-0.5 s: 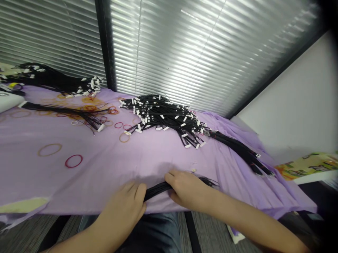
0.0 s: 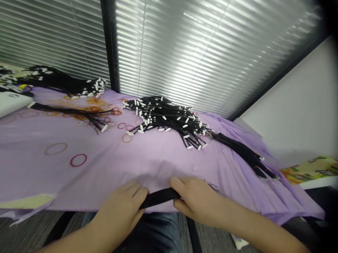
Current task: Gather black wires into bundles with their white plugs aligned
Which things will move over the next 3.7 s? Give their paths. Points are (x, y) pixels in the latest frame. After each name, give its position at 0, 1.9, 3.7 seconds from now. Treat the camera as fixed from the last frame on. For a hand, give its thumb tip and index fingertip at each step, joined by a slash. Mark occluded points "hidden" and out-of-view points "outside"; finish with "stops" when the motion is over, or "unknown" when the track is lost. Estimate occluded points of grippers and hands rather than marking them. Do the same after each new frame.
bundle of black wires with bare metal tips: (160, 197) (185, 141) (169, 144)
right hand: (176, 199)/(175, 195) (196, 141)/(191, 138) (186, 150)/(179, 148)

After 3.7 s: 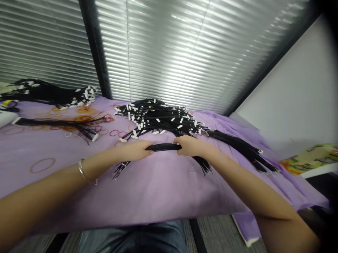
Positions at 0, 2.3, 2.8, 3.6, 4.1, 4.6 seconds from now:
bundle of black wires with bare metal tips: (164, 147) (172, 150) (172, 150) (174, 151) (173, 150) (180, 155)
black wire harness with white plugs: (56, 124) hidden hidden (96, 58) (157, 126) (154, 129)
right hand: (182, 151)/(175, 150) (180, 156)/(178, 152) (181, 155)/(179, 153) (183, 152)/(182, 154) (181, 156)/(178, 155) (156, 148)/(153, 129)

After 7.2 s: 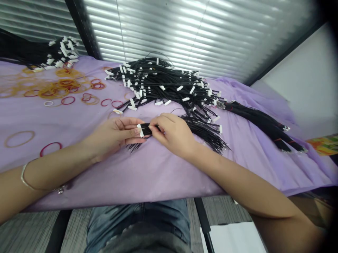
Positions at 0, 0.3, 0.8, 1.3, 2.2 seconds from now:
left hand: (145, 132)/(147, 126) (146, 132)/(147, 126) (146, 129)/(147, 123) (142, 125)/(143, 118) (145, 129)/(147, 121)
right hand: (151, 126)/(152, 129) (151, 127)/(152, 130) (149, 126)/(149, 129) (159, 119)/(158, 122) (150, 126)/(148, 129)

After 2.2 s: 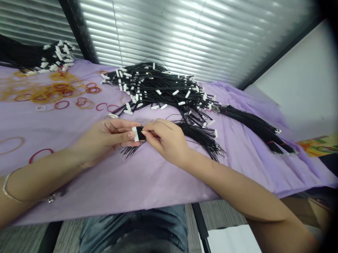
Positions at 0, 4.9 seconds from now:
black wire harness with white plugs: (178, 126) (166, 175)
right hand: (145, 131)/(143, 134) (154, 121)/(151, 118)

